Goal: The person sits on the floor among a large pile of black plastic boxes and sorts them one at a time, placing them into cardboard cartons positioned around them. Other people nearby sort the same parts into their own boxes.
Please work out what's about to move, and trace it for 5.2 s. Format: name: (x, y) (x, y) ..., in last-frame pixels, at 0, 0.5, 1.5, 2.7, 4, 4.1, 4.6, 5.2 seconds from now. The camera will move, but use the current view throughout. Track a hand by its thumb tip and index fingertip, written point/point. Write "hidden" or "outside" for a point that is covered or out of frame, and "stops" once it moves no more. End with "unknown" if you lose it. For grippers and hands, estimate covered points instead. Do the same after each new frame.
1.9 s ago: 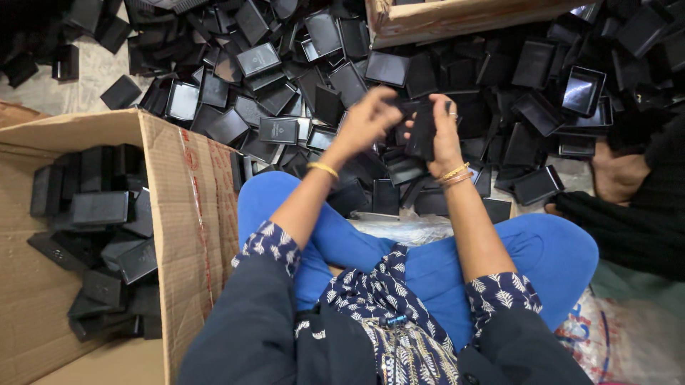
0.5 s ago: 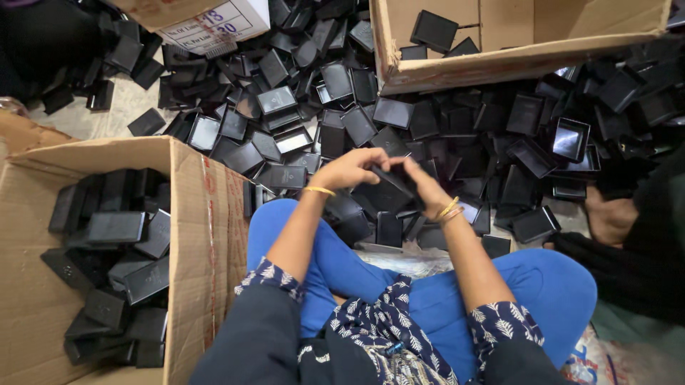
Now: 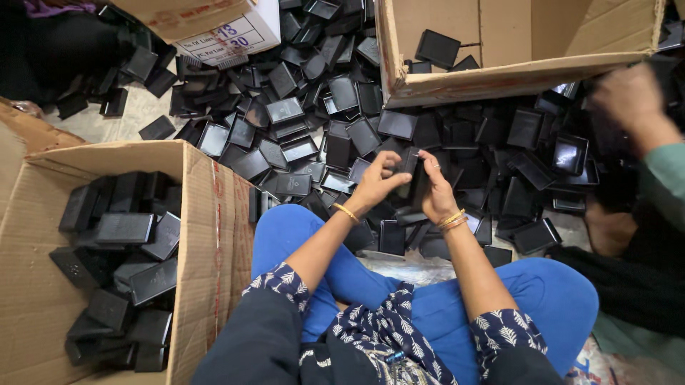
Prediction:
black plastic box: (415, 180) (414, 171) (437, 6) hidden hidden hidden hidden hidden
black plastic box: hidden hidden hidden (389, 193) (414, 166) (406, 173) stops
left hand: (405, 176)/(396, 158) (414, 193)/(413, 158) (394, 34)/(381, 3) (398, 187)/(396, 179) (403, 163)/(400, 137) (403, 173)/(404, 147) (404, 179)/(405, 151) (408, 177)/(409, 156)
right hand: (430, 161)/(419, 152) (440, 157)/(433, 144) (432, 158)/(434, 151) (406, 175)/(415, 155) (424, 169)/(434, 147) (415, 174)/(422, 149) (411, 180)/(416, 148) (427, 163)/(425, 147)

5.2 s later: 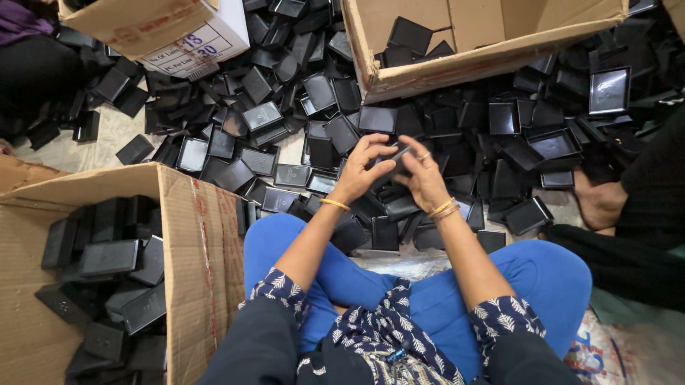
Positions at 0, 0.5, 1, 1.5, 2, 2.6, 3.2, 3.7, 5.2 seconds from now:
black plastic box: (392, 163) (397, 154) (416, 0) hidden hidden hidden hidden hidden hidden
black plastic box: hidden hidden (412, 175) (406, 171) (406, 169) (377, 166) (386, 151) (400, 92) hidden
left hand: (394, 170)/(392, 148) (383, 153)/(378, 135) (365, 54)/(340, 20) (290, 130)/(283, 124) (336, 140)/(306, 112) (378, 184)/(379, 150) (376, 164)/(369, 141) (374, 112)/(368, 91) (360, 190)/(359, 182)
right hand: (412, 153)/(408, 136) (410, 151)/(412, 140) (403, 199)/(406, 185) (403, 176)/(415, 159) (397, 177)/(416, 146) (388, 183)/(386, 149) (403, 154)/(400, 137) (382, 196)/(390, 161) (394, 158)/(410, 158)

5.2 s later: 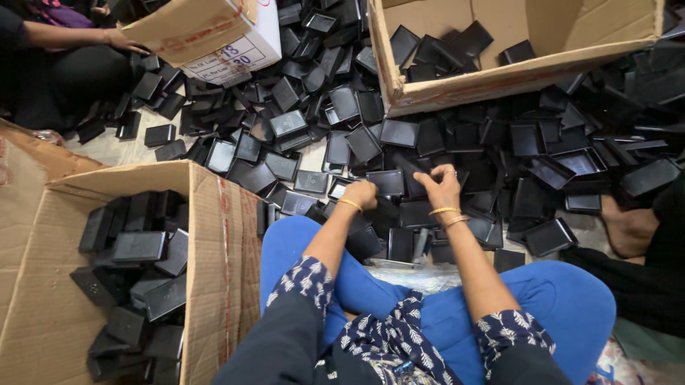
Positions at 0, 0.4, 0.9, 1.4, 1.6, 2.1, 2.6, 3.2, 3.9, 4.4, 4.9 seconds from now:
black plastic box lid: (377, 209) (402, 165) hidden hidden hidden hidden hidden hidden hidden hidden hidden
black plastic box: (415, 173) (432, 165) (422, 175) (415, 180) (415, 181) (411, 183) (418, 178) (403, 186) (411, 175) (412, 172) hidden
left hand: (379, 200)/(378, 192) (381, 164)/(373, 140) (305, 173)/(274, 158) (290, 167)/(261, 156) (286, 173)/(262, 162) (298, 174)/(270, 161) (308, 151)/(299, 140) (404, 179)/(395, 160) (413, 197)/(405, 160) (402, 174)/(399, 159) (342, 41)/(332, 32)
right hand: (414, 171)/(431, 172) (423, 172)/(442, 153) (413, 184)/(435, 157) (406, 191)/(427, 163) (406, 192)/(427, 163) (403, 192)/(424, 163) (410, 185)/(430, 157) (415, 175)/(406, 164) (424, 164)/(418, 154) (427, 161)/(428, 153) (404, 225)/(412, 192)

